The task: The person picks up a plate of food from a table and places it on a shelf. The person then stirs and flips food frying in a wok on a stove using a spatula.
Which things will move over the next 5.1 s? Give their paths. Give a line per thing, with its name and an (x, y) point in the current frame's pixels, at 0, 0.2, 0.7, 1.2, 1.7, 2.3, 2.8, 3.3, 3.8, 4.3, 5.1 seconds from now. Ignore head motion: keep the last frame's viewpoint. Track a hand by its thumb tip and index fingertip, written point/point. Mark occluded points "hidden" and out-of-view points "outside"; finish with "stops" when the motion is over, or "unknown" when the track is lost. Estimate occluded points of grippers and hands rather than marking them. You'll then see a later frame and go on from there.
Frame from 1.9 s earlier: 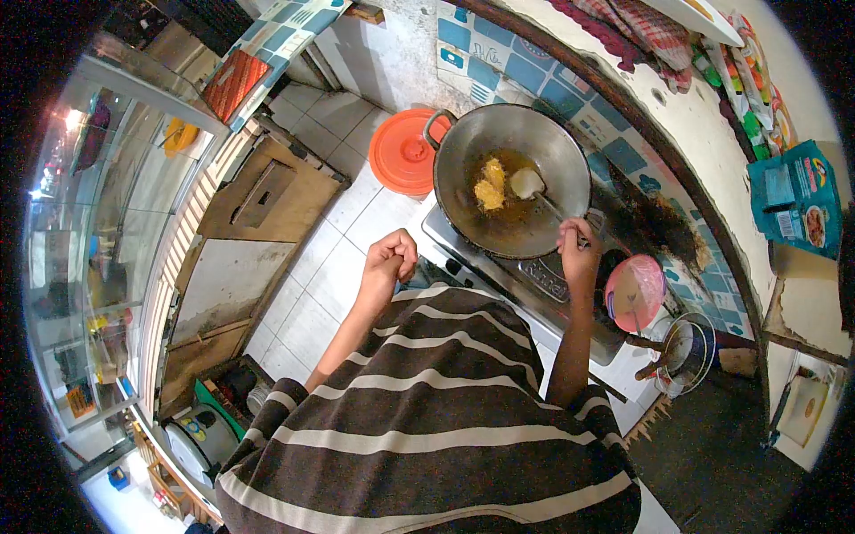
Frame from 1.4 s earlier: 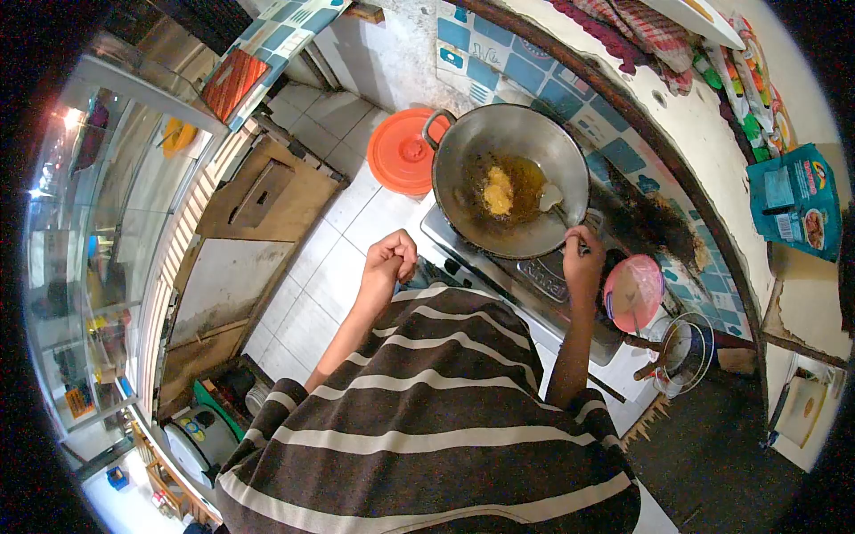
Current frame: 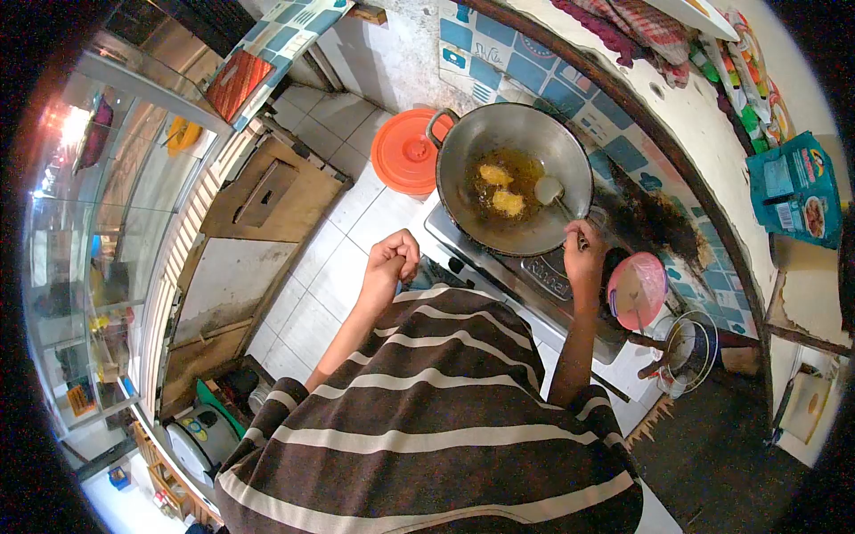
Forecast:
metal spatula: (561, 206) (553, 202) (568, 211) (563, 203) (541, 209) (536, 223) (533, 208) (532, 224) (536, 222) (540, 209) (536, 212)
right hand: (573, 231)/(571, 230) (570, 231)/(568, 230) (576, 237)/(575, 237) (572, 229)/(571, 228) (562, 228)/(556, 231) (562, 226)/(553, 234) (562, 213)/(551, 221) (556, 217)/(549, 229) (558, 216)/(552, 226) (565, 211)/(555, 221) (565, 211)/(554, 225)

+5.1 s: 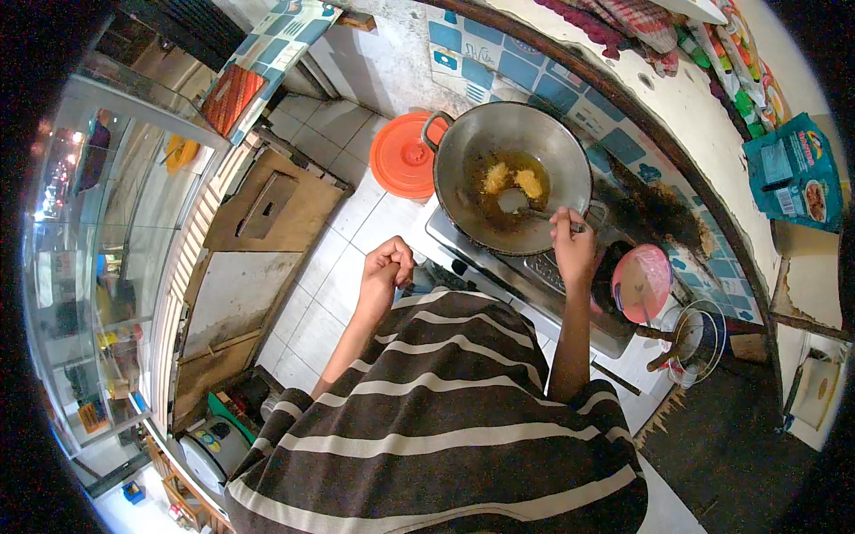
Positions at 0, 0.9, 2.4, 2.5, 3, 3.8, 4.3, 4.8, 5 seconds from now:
metal spatula: (534, 211) (533, 204) (526, 178) (525, 176) (537, 186) (525, 204) (521, 209) (524, 207) (518, 220)
golden battered fritter: (496, 178) (496, 178) (484, 156) (483, 159) (491, 182) stops
left hand: (402, 272)/(408, 264) (401, 273)/(406, 265) (400, 271)/(405, 262) (399, 271)/(404, 262) (398, 270)/(403, 263) (390, 265)/(396, 258) (371, 266)/(376, 258) (357, 265)/(360, 258) (360, 268)/(364, 263)
right hand: (563, 208)/(553, 222) (551, 215)/(547, 219) (556, 188)/(547, 196) (552, 188)/(544, 194) (543, 216)/(541, 214) (551, 229)/(546, 226) (543, 235)/(538, 236) (532, 251)/(532, 247) (542, 255)/(539, 254)

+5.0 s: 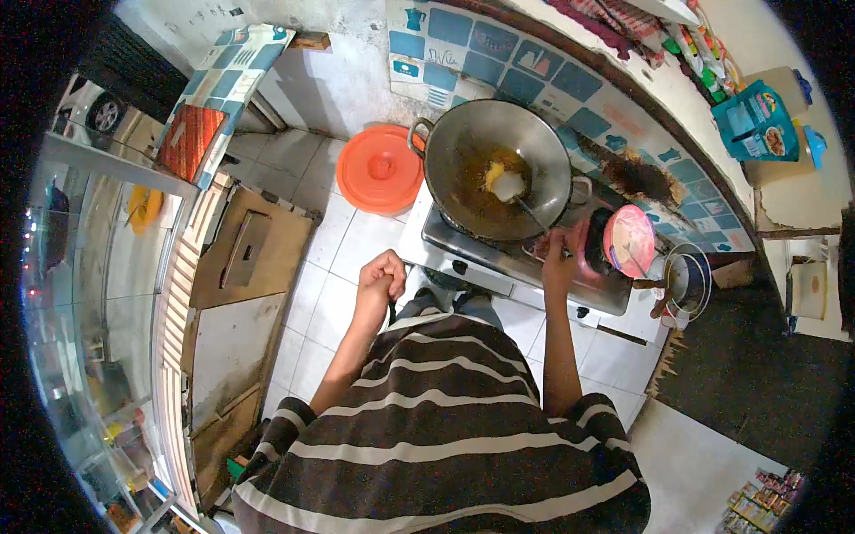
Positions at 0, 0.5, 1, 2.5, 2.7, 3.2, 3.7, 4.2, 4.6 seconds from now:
left hand: (394, 285)/(400, 277) (403, 280)/(408, 272) (416, 276)/(424, 267) (407, 285)/(413, 277) (420, 282)/(427, 274) (443, 298)/(451, 289) (462, 302)/(470, 292) (448, 294)/(456, 285) (446, 288)/(453, 278)
right hand: (555, 234)/(551, 233) (556, 229)/(554, 227) (540, 220)/(542, 212) (542, 235)/(543, 232) (547, 240)/(548, 240) (552, 235)/(544, 242) (546, 228)/(543, 233) (550, 236)/(545, 241) (543, 232)/(540, 232)

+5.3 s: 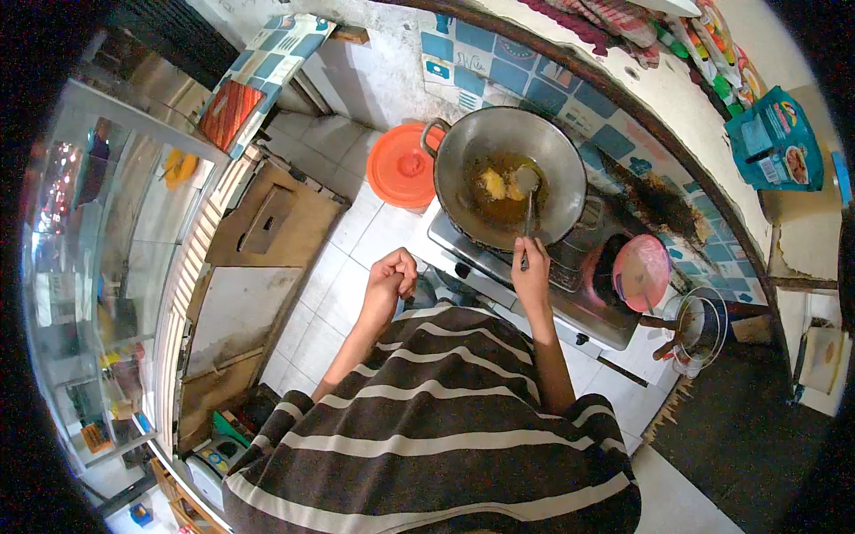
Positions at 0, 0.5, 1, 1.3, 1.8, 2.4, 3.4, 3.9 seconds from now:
metal spatula: (529, 204) (523, 208) (519, 204) (510, 199) (538, 203) (530, 204) (525, 202) (515, 205)
golden battered fritter: (493, 183) (493, 183) (493, 183) (493, 183) (493, 183) (493, 183) (493, 183) (475, 182)
right hand: (518, 243)/(520, 239) (525, 239)/(525, 238) (526, 239)/(525, 240) (518, 241)/(519, 240) (538, 235)/(538, 233) (532, 229)/(534, 228) (528, 228)/(532, 227) (535, 233)/(526, 238)

